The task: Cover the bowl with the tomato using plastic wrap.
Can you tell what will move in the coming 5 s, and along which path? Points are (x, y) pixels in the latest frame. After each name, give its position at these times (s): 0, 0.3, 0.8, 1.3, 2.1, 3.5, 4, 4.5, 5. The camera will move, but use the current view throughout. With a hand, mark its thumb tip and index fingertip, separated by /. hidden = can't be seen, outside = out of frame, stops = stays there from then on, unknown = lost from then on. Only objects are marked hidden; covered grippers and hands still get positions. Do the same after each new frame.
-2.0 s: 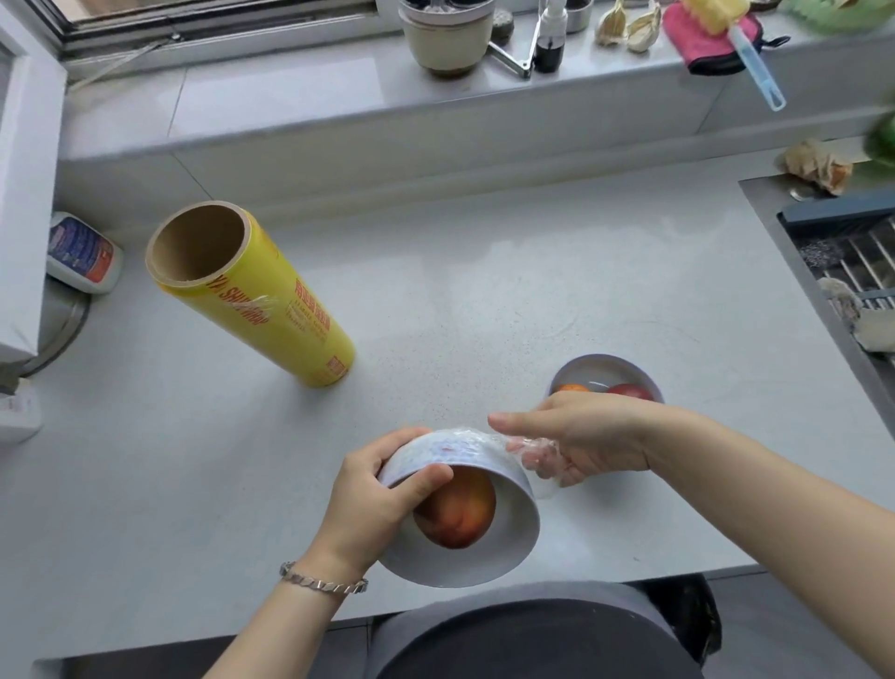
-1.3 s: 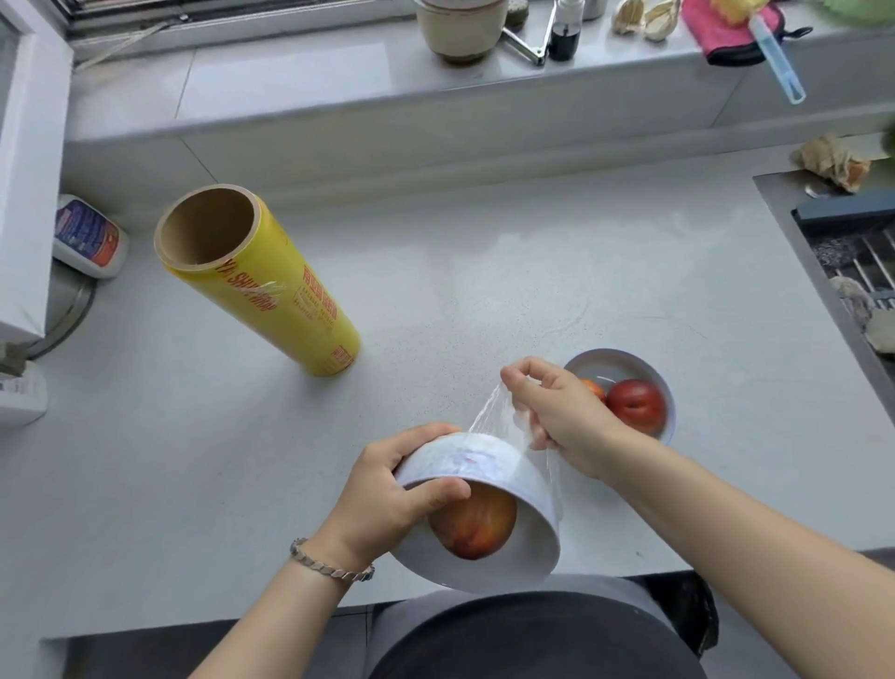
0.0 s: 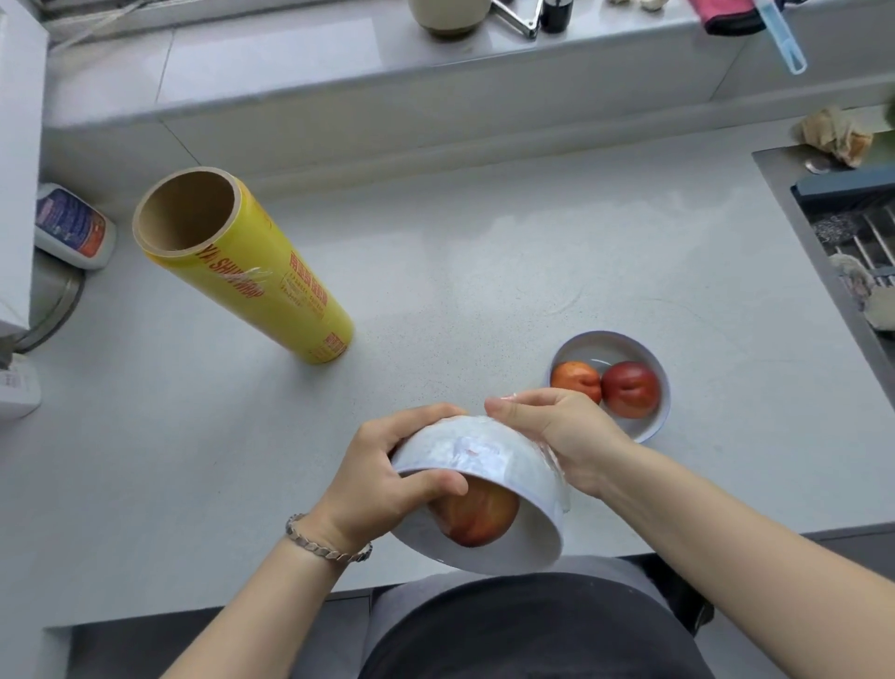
white bowl with one tomato: (477, 494) (477, 498) (468, 487) (461, 488) (457, 488) (469, 485) (472, 506) (478, 501) (473, 513)
left hand: (479, 486)/(480, 410) (462, 485)/(472, 407) (449, 477)/(456, 402) (442, 461)/(450, 409) (437, 452)/(436, 406) (461, 447)/(457, 406) (481, 478)/(480, 435) (471, 469)/(470, 417) (469, 481)/(476, 430)
right hand: (478, 407)/(485, 409) (479, 423)/(475, 448) (504, 427)/(497, 393) (478, 502)/(447, 422) (461, 415)/(424, 401) (495, 391)/(505, 410) (501, 397)/(495, 421) (469, 401)/(475, 418) (503, 403)/(501, 388)

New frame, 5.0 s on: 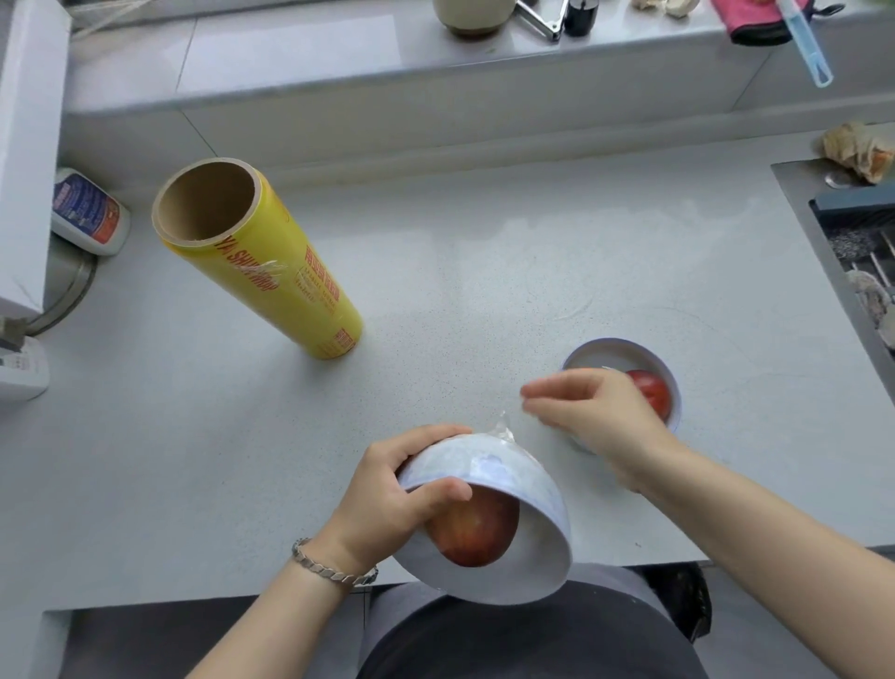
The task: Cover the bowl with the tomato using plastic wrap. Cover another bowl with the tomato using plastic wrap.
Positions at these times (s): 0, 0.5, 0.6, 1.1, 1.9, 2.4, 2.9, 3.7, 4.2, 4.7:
white bowl with one tomato: (484, 518) (483, 496) (482, 498) (473, 464) (475, 488) (470, 478) (447, 401) (439, 356) (439, 356) hidden
yellow plastic wrap roll: (264, 260) (264, 260) (264, 260) (264, 260) (264, 260) (264, 260) (264, 260) (264, 260) (279, 279) (424, 400)
left hand: (483, 485)/(489, 434) (473, 455)/(472, 414) (465, 447)/(468, 417) (420, 388)/(436, 364) (460, 436)/(453, 401) (438, 413)/(439, 413) (390, 342)/(414, 372) (371, 346)/(311, 349) (336, 267)/(237, 247) (433, 342)/(391, 293)
right hand: (515, 407)/(513, 392) (482, 489)/(456, 427) (488, 474)/(453, 429) (523, 443)/(495, 431) (496, 417)/(454, 396) (521, 375)/(457, 387) (496, 370)/(471, 379) (482, 356)/(484, 352) (474, 353)/(452, 346) (401, 420)/(446, 277)

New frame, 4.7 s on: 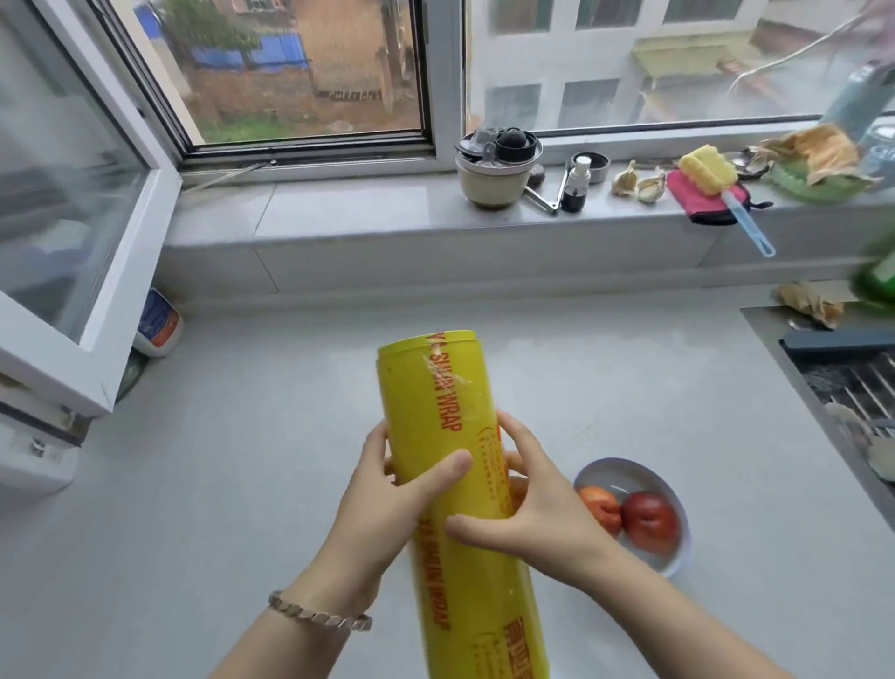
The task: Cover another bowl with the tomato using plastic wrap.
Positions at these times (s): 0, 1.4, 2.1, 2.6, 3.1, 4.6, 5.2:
yellow plastic wrap roll: (459, 511) (461, 578) (454, 585) (458, 593) (454, 599) (469, 518) (452, 499)
clear plastic wrap sheet: hidden hidden hidden (521, 488) (511, 526) (529, 477) (514, 494)
left hand: (471, 459)/(430, 413) (498, 538)/(449, 484) (497, 530)/(429, 484) (503, 536)/(435, 491) (497, 541)/(432, 498) (476, 494)/(454, 463) (480, 482)/(419, 439)
right hand: (437, 530)/(477, 401) (512, 463)/(512, 466) (493, 484)/(506, 473) (497, 502)/(506, 521) (490, 575)/(514, 582) (524, 518)/(536, 534) (513, 528)/(530, 566)

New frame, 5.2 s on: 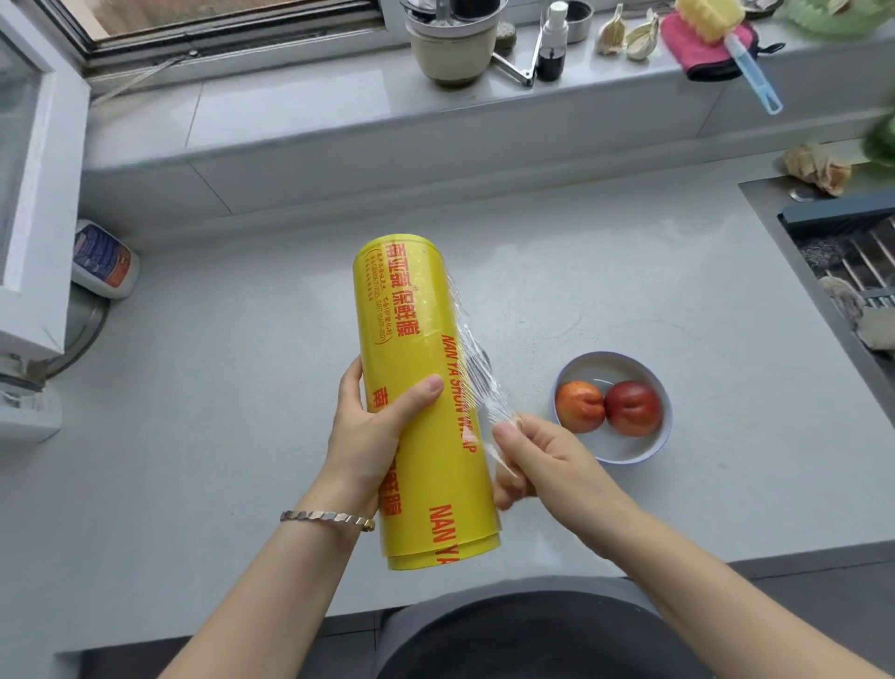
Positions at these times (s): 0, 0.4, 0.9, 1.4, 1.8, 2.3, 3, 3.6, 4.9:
yellow plastic wrap roll: (424, 403) (433, 385) (498, 400) (578, 418) (579, 431) (556, 440) (578, 407) (631, 420) (522, 434)
clear plastic wrap sheet: (487, 392) (503, 378) (569, 416) (655, 398) (677, 378) (642, 382) (649, 373) (696, 409) (611, 411)
left hand: (449, 383)/(389, 349) (430, 380)/(416, 360) (514, 409)/(497, 356) (644, 421)/(564, 368) (655, 411)/(549, 373) (630, 408)/(543, 394) (617, 381)/(582, 361) (695, 379)/(634, 371) (576, 399)/(507, 375)
right hand: (487, 424)/(505, 458) (507, 394)/(474, 376) (573, 447)/(593, 451) (648, 346)/(641, 376) (733, 347)/(745, 369) (692, 359)/(697, 380) (669, 348)/(676, 378) (712, 358)/(716, 381) (684, 374)/(683, 399)

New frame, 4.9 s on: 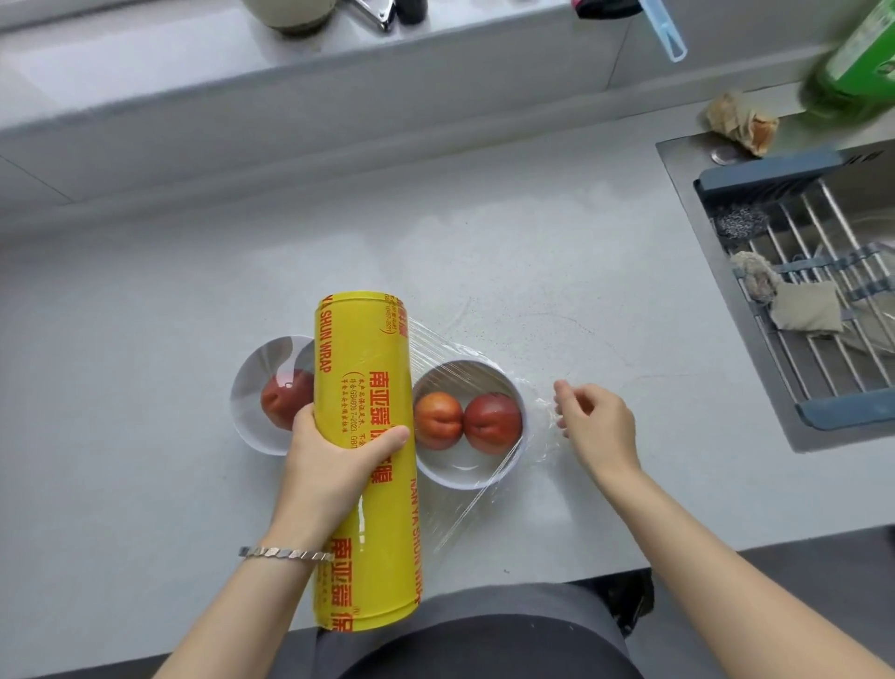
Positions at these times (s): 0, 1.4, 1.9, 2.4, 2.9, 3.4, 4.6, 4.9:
yellow plastic wrap roll: (366, 461) (407, 463) (405, 460) (364, 462) (359, 462) (351, 464) stops
white bowl with two tomatoes: (467, 424) (544, 423) (555, 421) (518, 424) (533, 425) (510, 424) stops
clear plastic wrap sheet: (478, 424) (524, 426) (532, 422) (498, 423) (507, 421) (491, 431) (485, 426) (478, 426)
left hand: (407, 429)/(347, 398) (449, 431)/(382, 417) (453, 426)/(368, 393) (403, 426)/(313, 393) (406, 417)/(338, 369) (403, 353)/(411, 314) (382, 349)/(393, 361) (390, 345)/(391, 347)
right hand: (556, 381)/(553, 409) (601, 406)/(590, 418) (613, 405)/(601, 413) (576, 411)/(567, 426) (597, 408)/(590, 389) (413, 353)/(424, 370) (422, 330)/(428, 352) (429, 326)/(410, 331)

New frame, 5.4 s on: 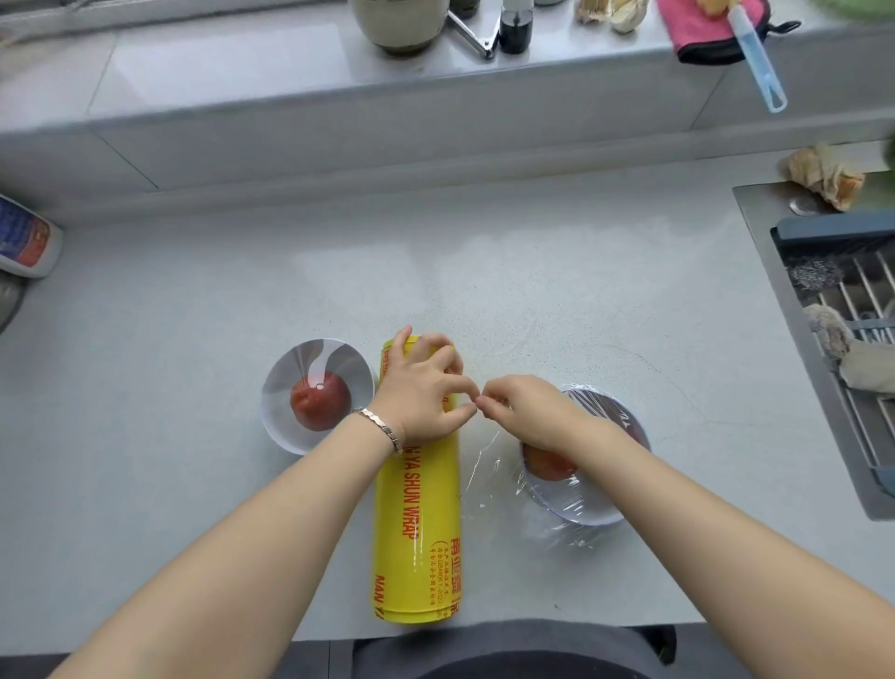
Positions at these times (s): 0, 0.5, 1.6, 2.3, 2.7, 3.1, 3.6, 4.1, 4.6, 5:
yellow plastic wrap roll: (418, 479) (418, 479) (441, 474) (438, 473) stops
left hand: (482, 397)/(475, 393) (468, 391)/(460, 401) (462, 448)/(409, 428) (455, 420)/(415, 410) (460, 418)/(413, 409) (448, 421)/(415, 410) stops
right hand: (474, 396)/(487, 415) (487, 385)/(491, 388) (467, 412)/(486, 430) (494, 407)/(502, 423) (514, 417)/(483, 434) (460, 437)/(477, 445) (487, 425)/(481, 409) (456, 472)/(475, 481) (474, 455)/(476, 449) (492, 483)/(480, 512)

